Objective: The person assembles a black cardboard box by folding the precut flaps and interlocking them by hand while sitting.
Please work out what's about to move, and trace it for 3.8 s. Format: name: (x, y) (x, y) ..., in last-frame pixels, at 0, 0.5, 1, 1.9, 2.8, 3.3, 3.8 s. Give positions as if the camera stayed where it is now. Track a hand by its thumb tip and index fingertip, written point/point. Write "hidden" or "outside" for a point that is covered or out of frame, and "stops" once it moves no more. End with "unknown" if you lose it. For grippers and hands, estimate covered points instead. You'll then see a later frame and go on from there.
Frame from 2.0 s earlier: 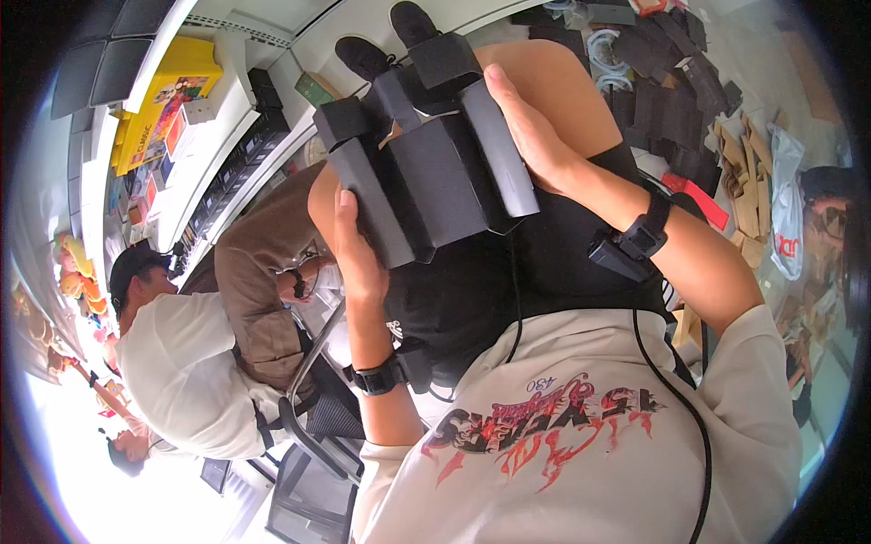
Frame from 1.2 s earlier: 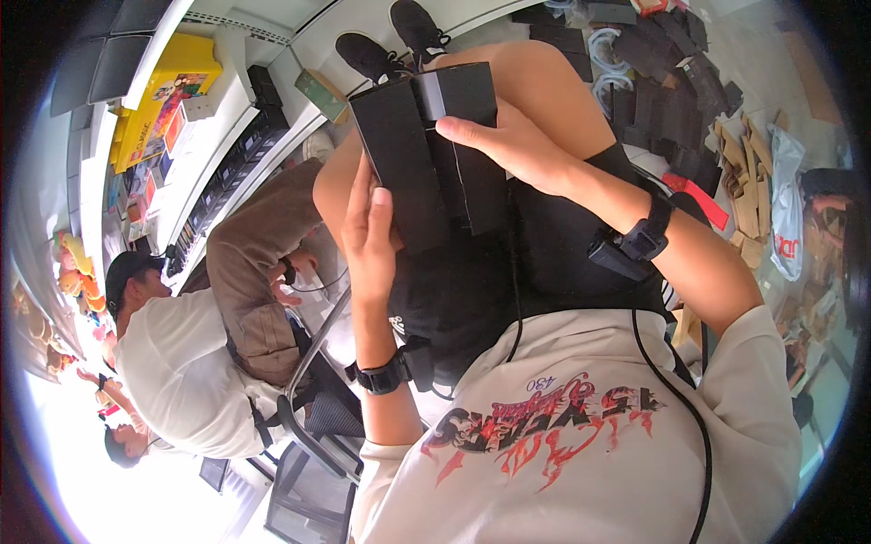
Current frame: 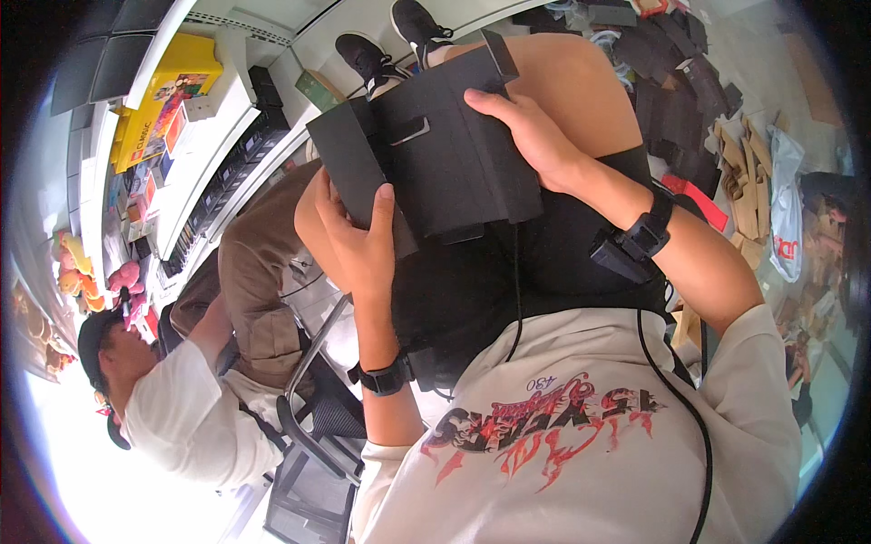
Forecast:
black cardboard box blank: (433, 152) (436, 156) (462, 149) (483, 167) (482, 159) (472, 184) (450, 179)
left hand: (387, 185)/(332, 169) (402, 192)/(343, 169) (403, 197)/(381, 173) (441, 205)/(405, 190) (414, 192)/(392, 167) (450, 215)/(423, 158) (444, 193)/(393, 160)
right hand: (468, 96)/(452, 112) (481, 89)/(457, 106) (505, 73)/(506, 54) (501, 102)/(496, 71) (507, 118)/(497, 98) (500, 118)/(468, 115) (451, 234)/(434, 174)

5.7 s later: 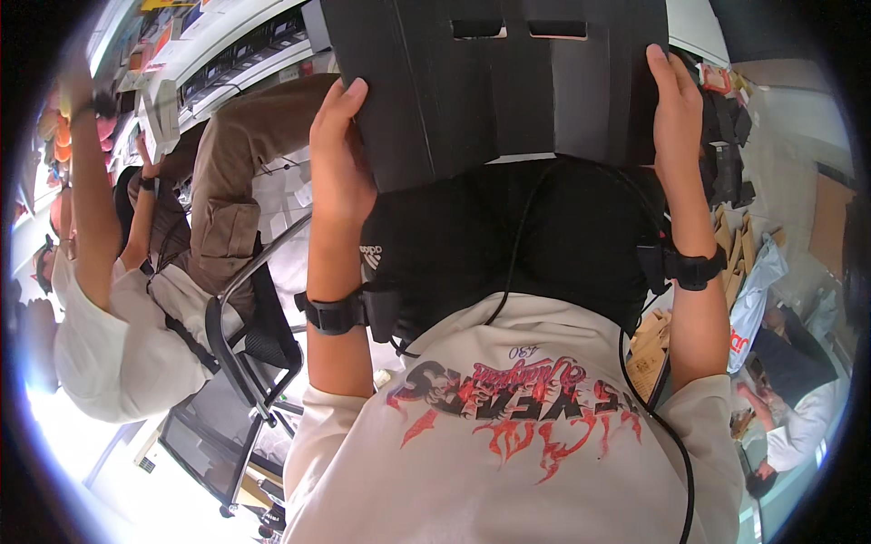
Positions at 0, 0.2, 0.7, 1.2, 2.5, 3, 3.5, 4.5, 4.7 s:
black cardboard box blank: (501, 75) (511, 74) (570, 84) (511, 91) (521, 102) (528, 105) (517, 99) stops
left hand: (364, 85)/(376, 74) (376, 76)/(360, 64) (483, 117)/(458, 77) (536, 175)/(481, 88) (496, 160)/(487, 77) (500, 166)/(515, 112) (497, 151)/(502, 112) stops
right hand: (651, 47)/(638, 46) (655, 48)/(639, 51) (608, 86)/(582, 60) (519, 147)/(526, 131) (504, 171)/(511, 131) (506, 167)/(535, 137) (512, 156)/(513, 125) (518, 147)/(509, 111) (517, 148)/(510, 112)

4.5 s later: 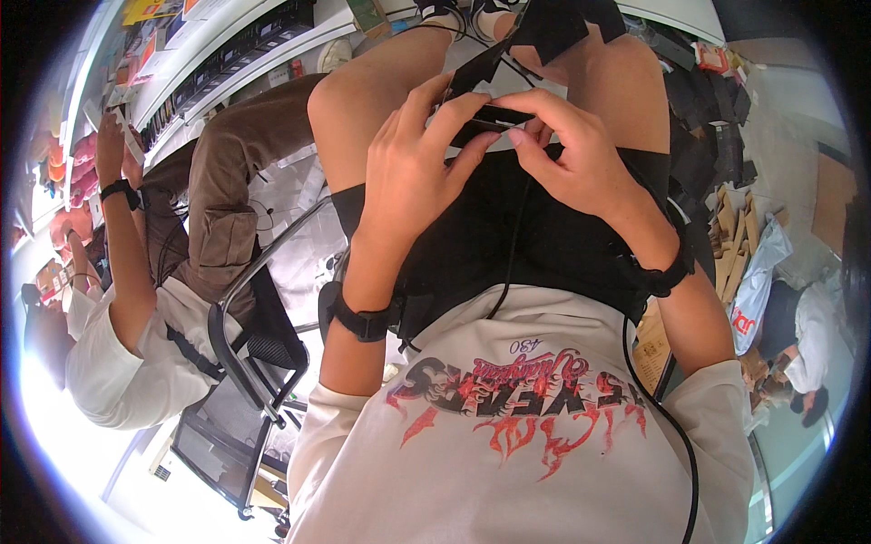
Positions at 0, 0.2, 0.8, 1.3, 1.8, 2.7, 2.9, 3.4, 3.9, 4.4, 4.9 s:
black cardboard box blank: (501, 88) (502, 89) (503, 87) (503, 71) (478, 65) (503, 71) (497, 79) (479, 84) (477, 86) (448, 69) (463, 78)
left hand: (489, 137)/(481, 98) (490, 138)/(483, 99) (496, 142)/(456, 55) (475, 128)/(455, 79) (446, 130)/(457, 69) (435, 114)/(443, 71) (461, 123)/(472, 80) (483, 133)/(496, 92) (476, 135)/(485, 90) (422, 134)/(433, 60) (438, 144)/(464, 63)
right hand: (509, 139)/(497, 101) (508, 140)/(499, 102) (506, 141)/(500, 109) (520, 117)/(539, 70) (517, 124)/(549, 58) (543, 113)/(551, 68) (530, 124)/(538, 80) (532, 124)/(531, 89) (542, 123)/(529, 65) (562, 101)/(588, 17) (581, 97)/(540, 36)

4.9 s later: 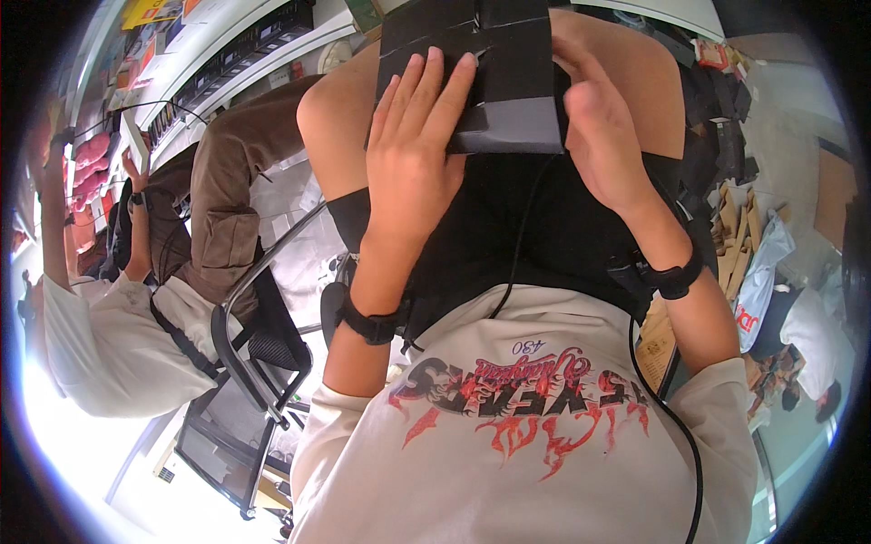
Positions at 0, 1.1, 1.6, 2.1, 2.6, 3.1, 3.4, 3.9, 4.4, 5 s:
black cardboard box blank: (470, 75) (527, 92) (521, 87) (514, 94) (478, 82) stops
left hand: (445, 142)/(470, 61) (517, 169)/(485, 93) (506, 152)/(470, 72) (493, 159)/(505, 81) (458, 153)/(498, 82) (453, 148)/(476, 66) (453, 153)/(490, 78) (454, 150)/(470, 62) (457, 148)/(466, 51) (458, 153)/(486, 65)
right hand: (587, 92)/(545, 34) (556, 127)/(532, 80) (570, 107)/(533, 65) (573, 99)/(538, 97) (538, 102)/(511, 91) (547, 98)/(518, 86) (535, 112)/(511, 101) (530, 121)/(511, 104) (531, 127)/(506, 107) (526, 132)/(514, 119)

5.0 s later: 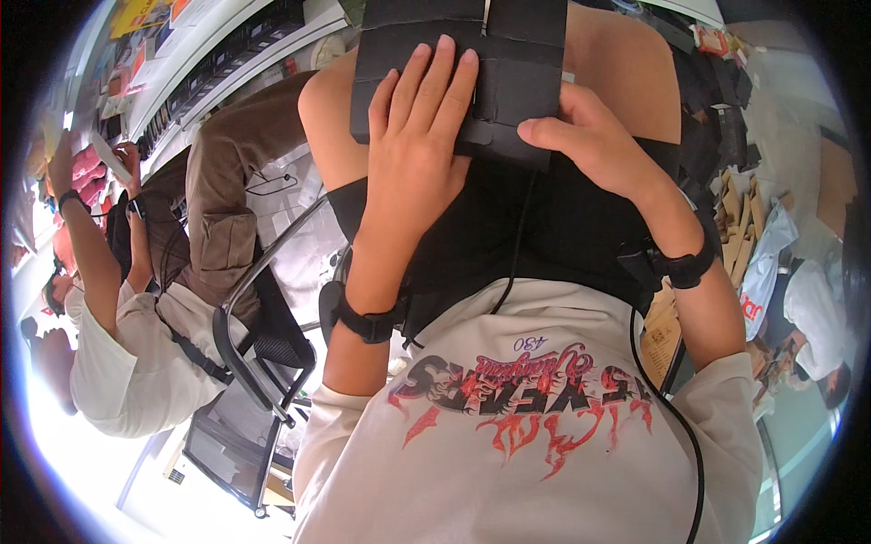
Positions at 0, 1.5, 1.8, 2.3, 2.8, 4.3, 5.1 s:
black cardboard box blank: (463, 71) (467, 81) (466, 82) (418, 61) (496, 96) (506, 104) (494, 104)
left hand: (447, 148)/(472, 56) (453, 154)/(482, 64) (453, 153)/(485, 65) (434, 105)/(384, 65) (371, 86)/(374, 67) (422, 84)/(412, 71) (399, 74)/(393, 69)
right hand: (517, 125)/(504, 111) (514, 125)/(496, 106) (515, 120)/(492, 106) (607, 29)/(594, 26) (649, 25)/(604, 10) (610, 27)/(605, 33) (555, 51)/(576, 17)

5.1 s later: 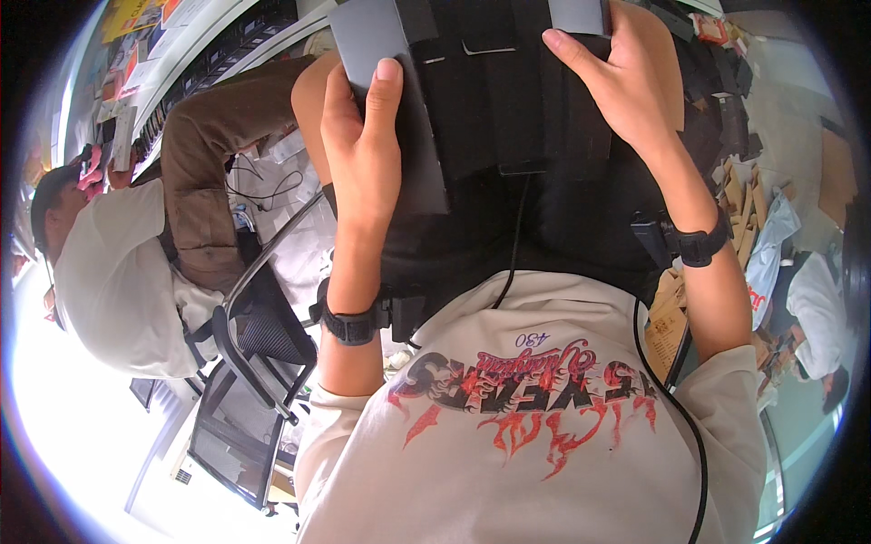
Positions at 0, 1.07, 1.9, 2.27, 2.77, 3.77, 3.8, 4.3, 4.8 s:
black cardboard box blank: (487, 88) (487, 85) (496, 92) (485, 93) (491, 109) (448, 106) (444, 106) (477, 93) (482, 82)
left hand: (386, 60)/(382, 57) (400, 69)/(375, 63) (440, 88)/(389, 47) (428, 86)/(393, 53) (484, 117)/(423, 38) (332, 96)/(359, 68) (314, 101)/(353, 70) (308, 81)/(350, 51) (394, 70)/(382, 68)
right hand: (550, 33)/outside (551, 27)/outside (567, 28)/(569, 3) (547, 35)/(560, 0) (531, 54)/outside (554, 19)/outside (547, 20)/outside outside/(602, 2) outside/(622, 1)

